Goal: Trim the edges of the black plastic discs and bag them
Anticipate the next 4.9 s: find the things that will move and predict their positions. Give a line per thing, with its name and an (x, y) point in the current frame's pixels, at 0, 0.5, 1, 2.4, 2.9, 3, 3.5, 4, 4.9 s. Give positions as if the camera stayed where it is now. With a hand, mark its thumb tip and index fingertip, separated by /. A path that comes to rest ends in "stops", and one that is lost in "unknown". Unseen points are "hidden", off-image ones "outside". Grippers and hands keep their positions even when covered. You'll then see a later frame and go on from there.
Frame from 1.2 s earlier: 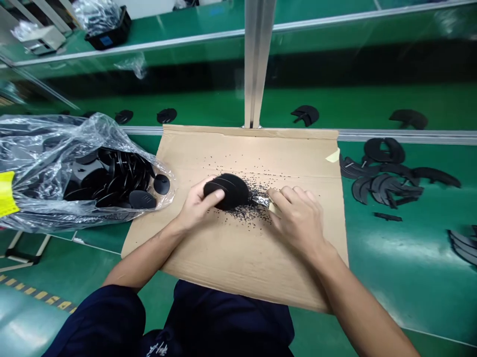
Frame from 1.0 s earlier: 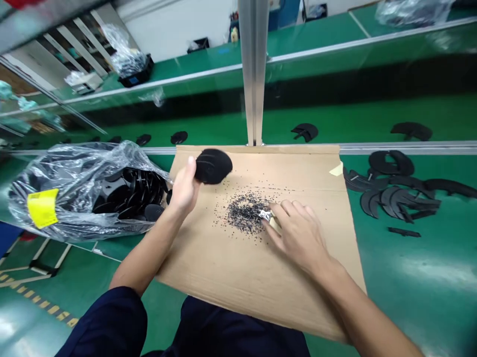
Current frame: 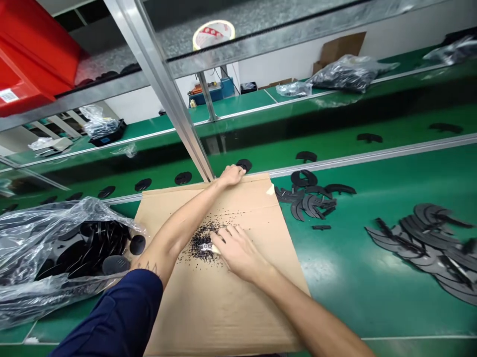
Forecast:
yellow-handled cutting pliers: (211, 248) (234, 224) (223, 225) (217, 231) (218, 233) (218, 234) (217, 244) (215, 248) (212, 242)
black crescent plastic piece: (235, 186) (222, 218) (221, 235) (212, 247) (210, 246) (209, 246) (206, 247) (205, 251) (200, 261)
small black plastic disc: (137, 244) (137, 244) (136, 238) (197, 241) (197, 243) (196, 244) (195, 244) (194, 249) (191, 257)
right hand: (221, 245)/(212, 238) (218, 227)/(222, 216) (204, 230)/(214, 227) (197, 239)/(207, 234) (199, 239)/(209, 235) (199, 239)/(209, 237) (206, 243)/(202, 242) (207, 245)/(199, 244) (195, 250)/(197, 242)

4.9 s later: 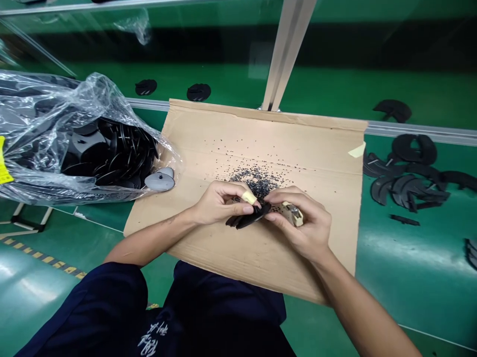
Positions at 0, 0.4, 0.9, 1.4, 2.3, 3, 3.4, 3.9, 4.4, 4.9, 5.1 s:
yellow-handled cutting pliers: (292, 212) (280, 222) (294, 206) (278, 203) (283, 200) (294, 201) (281, 204) (278, 208) (287, 197) (283, 194) (282, 194)
black crescent plastic piece: (250, 215) (247, 220) (243, 196) (245, 201) (244, 199) (250, 198) (254, 205) (254, 212) (255, 210) (229, 93) (233, 95)
small black plastic disc: (245, 212) (243, 217) (241, 196) (242, 201) (242, 199) (247, 196) (251, 202) (252, 209) (252, 207) (227, 93) (231, 95)
left hand: (257, 210)/(258, 208) (257, 216)/(258, 213) (258, 204)/(265, 190) (257, 208)/(267, 191) (256, 204)/(261, 193) (242, 193)/(258, 188) (244, 199)/(260, 196) (250, 204)/(264, 201) (249, 205)/(262, 201) (238, 87)/(240, 92) (239, 83)/(238, 83)
right hand: (262, 212)/(266, 203) (262, 213)/(260, 211) (277, 198)/(271, 193) (280, 195)/(271, 191) (276, 194)/(272, 192) (288, 193)/(278, 186) (287, 193)/(275, 190) (283, 195)/(275, 191) (291, 190)/(282, 190) (289, 191)/(283, 188) (292, 192)/(287, 191)

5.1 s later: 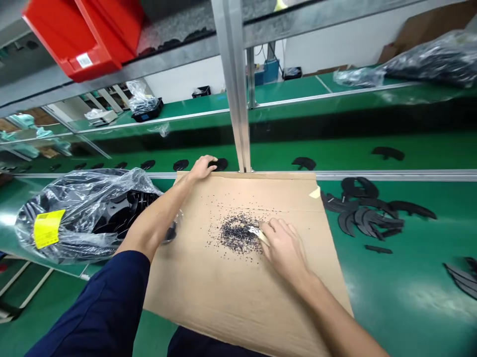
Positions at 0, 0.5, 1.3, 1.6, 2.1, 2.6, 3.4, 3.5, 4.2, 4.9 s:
yellow-handled cutting pliers: (258, 233) (259, 232) (251, 244) (281, 234) (259, 233) (264, 230) (257, 234) (257, 234) (258, 237) (254, 246)
black crescent plastic piece: (218, 164) (205, 165) stops
black crescent plastic piece: (304, 163) (304, 163) (293, 165) (260, 190) (244, 236) (248, 239) (240, 240) (240, 240) (240, 240) (234, 242)
small black plastic disc: (217, 164) (205, 165) stops
small black plastic disc: hidden hidden hidden hidden (163, 226) (208, 225) (221, 229) (221, 229) (221, 229) (214, 233)
left hand: (218, 159)/(218, 159) (252, 228)/(241, 231) (288, 163)/(292, 164) (252, 184)/(253, 184) (162, 225)/(166, 225) (202, 228)/(212, 225) (235, 233)/(235, 225) (235, 233)/(234, 225) (236, 233)/(233, 223) (237, 246)/(237, 231)
right hand: (265, 231)/(260, 229) (265, 230)/(261, 228) (257, 241)/(255, 236) (269, 226)/(269, 211) (238, 231)/(253, 240) (244, 227)/(248, 229) (237, 233)/(242, 233) (236, 233)/(243, 235) (238, 233)/(246, 237) (244, 241)/(239, 239)

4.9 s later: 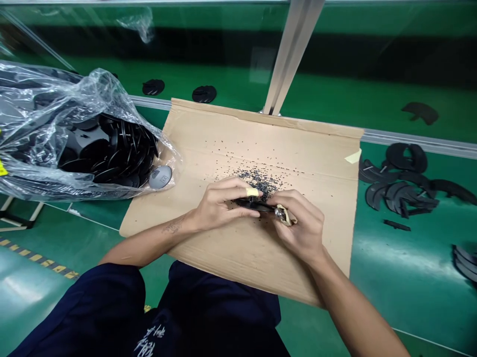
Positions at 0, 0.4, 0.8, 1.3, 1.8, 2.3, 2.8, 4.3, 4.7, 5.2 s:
yellow-handled cutting pliers: (282, 214) (280, 216) (283, 215) (281, 215) (279, 219) (293, 208) (279, 203) (274, 201) (277, 206) (275, 219)
black crescent plastic piece: (254, 204) (258, 209) (259, 208) (252, 220) (247, 226) (252, 206) (238, 192) (242, 202) (236, 188) (245, 196)
small black plastic disc: (247, 201) (250, 206) (251, 205) (248, 220) (244, 224) (248, 204) (236, 192) (239, 202) (234, 187) (242, 195)
left hand: (260, 212)/(263, 194) (258, 212)/(262, 198) (248, 208)/(267, 199) (253, 216)/(254, 214) (258, 222)/(257, 221) (261, 212)/(265, 197) (250, 196)/(253, 185) (252, 206)/(259, 193) (245, 187)/(244, 175) (240, 190)/(253, 186)
right hand: (268, 206)/(264, 204) (265, 207)/(262, 207) (259, 209)/(263, 210) (256, 216)/(257, 205) (256, 220)/(258, 214) (276, 199)/(274, 197) (265, 207)/(269, 188) (271, 200)/(271, 191) (266, 207)/(266, 195) (262, 217)/(261, 202)

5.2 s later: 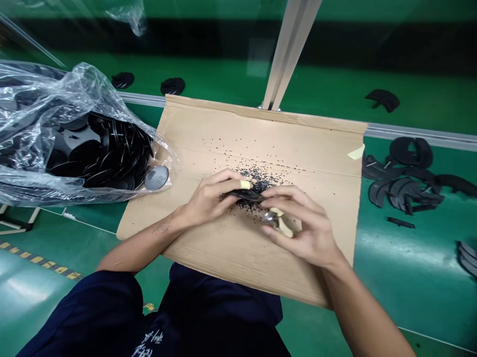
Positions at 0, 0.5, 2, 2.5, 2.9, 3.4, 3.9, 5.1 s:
yellow-handled cutting pliers: (277, 221) (273, 208) (281, 195) (268, 206) (269, 206) (324, 202) (295, 197) (294, 198)
black crescent plastic piece: (244, 195) (252, 208) (231, 96) (214, 93) stops
black crescent plastic piece: (382, 99) (382, 99) (382, 99) (382, 99) (476, 114) (342, 238) (262, 258) (268, 213)
small black plastic disc: (242, 194) (249, 205) (230, 96) (214, 93) stops
small black plastic disc: (156, 178) (156, 178) (156, 178) (156, 178) (156, 178) (156, 178) (156, 173) (256, 203)
left hand: (240, 191)/(253, 186) (245, 198)/(258, 195) (241, 87)/(240, 82) (375, 122)/(365, 127) (378, 106)/(375, 108) (279, 191)/(273, 189) (151, 169)/(159, 168) (257, 197)/(268, 181)
right hand: (263, 219)/(262, 203) (272, 203)/(268, 191) (276, 194)/(281, 181) (281, 206)/(277, 195) (284, 204)/(279, 200) (295, 193)/(302, 185) (274, 194)/(279, 188) (269, 198)/(272, 196)

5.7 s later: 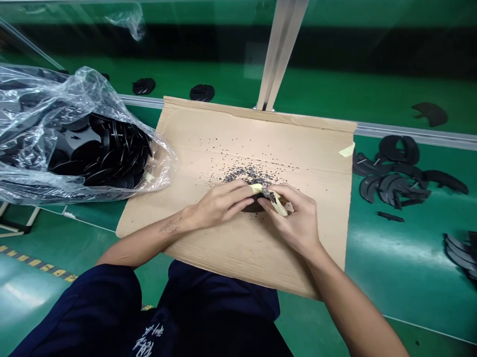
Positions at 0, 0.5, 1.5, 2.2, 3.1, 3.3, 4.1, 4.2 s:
black crescent plastic piece: (253, 202) (250, 197) (249, 205) (252, 204) (238, 198) (238, 200) (237, 185) (243, 190)
small black plastic disc: (247, 198) (238, 192) (239, 200) (244, 199) (234, 194) (234, 196) (236, 183) (241, 188)
left hand: (252, 200)/(264, 189) (254, 200)/(258, 187) (244, 196)/(251, 196) (244, 212)/(258, 200) (249, 206)/(254, 191) (249, 207)/(255, 192) (243, 188)/(239, 175) (244, 191)/(238, 179)
right hand: (260, 195)/(262, 192) (261, 199)/(261, 198) (258, 201)/(262, 201) (259, 203)/(259, 205) (267, 198)/(263, 190) stops

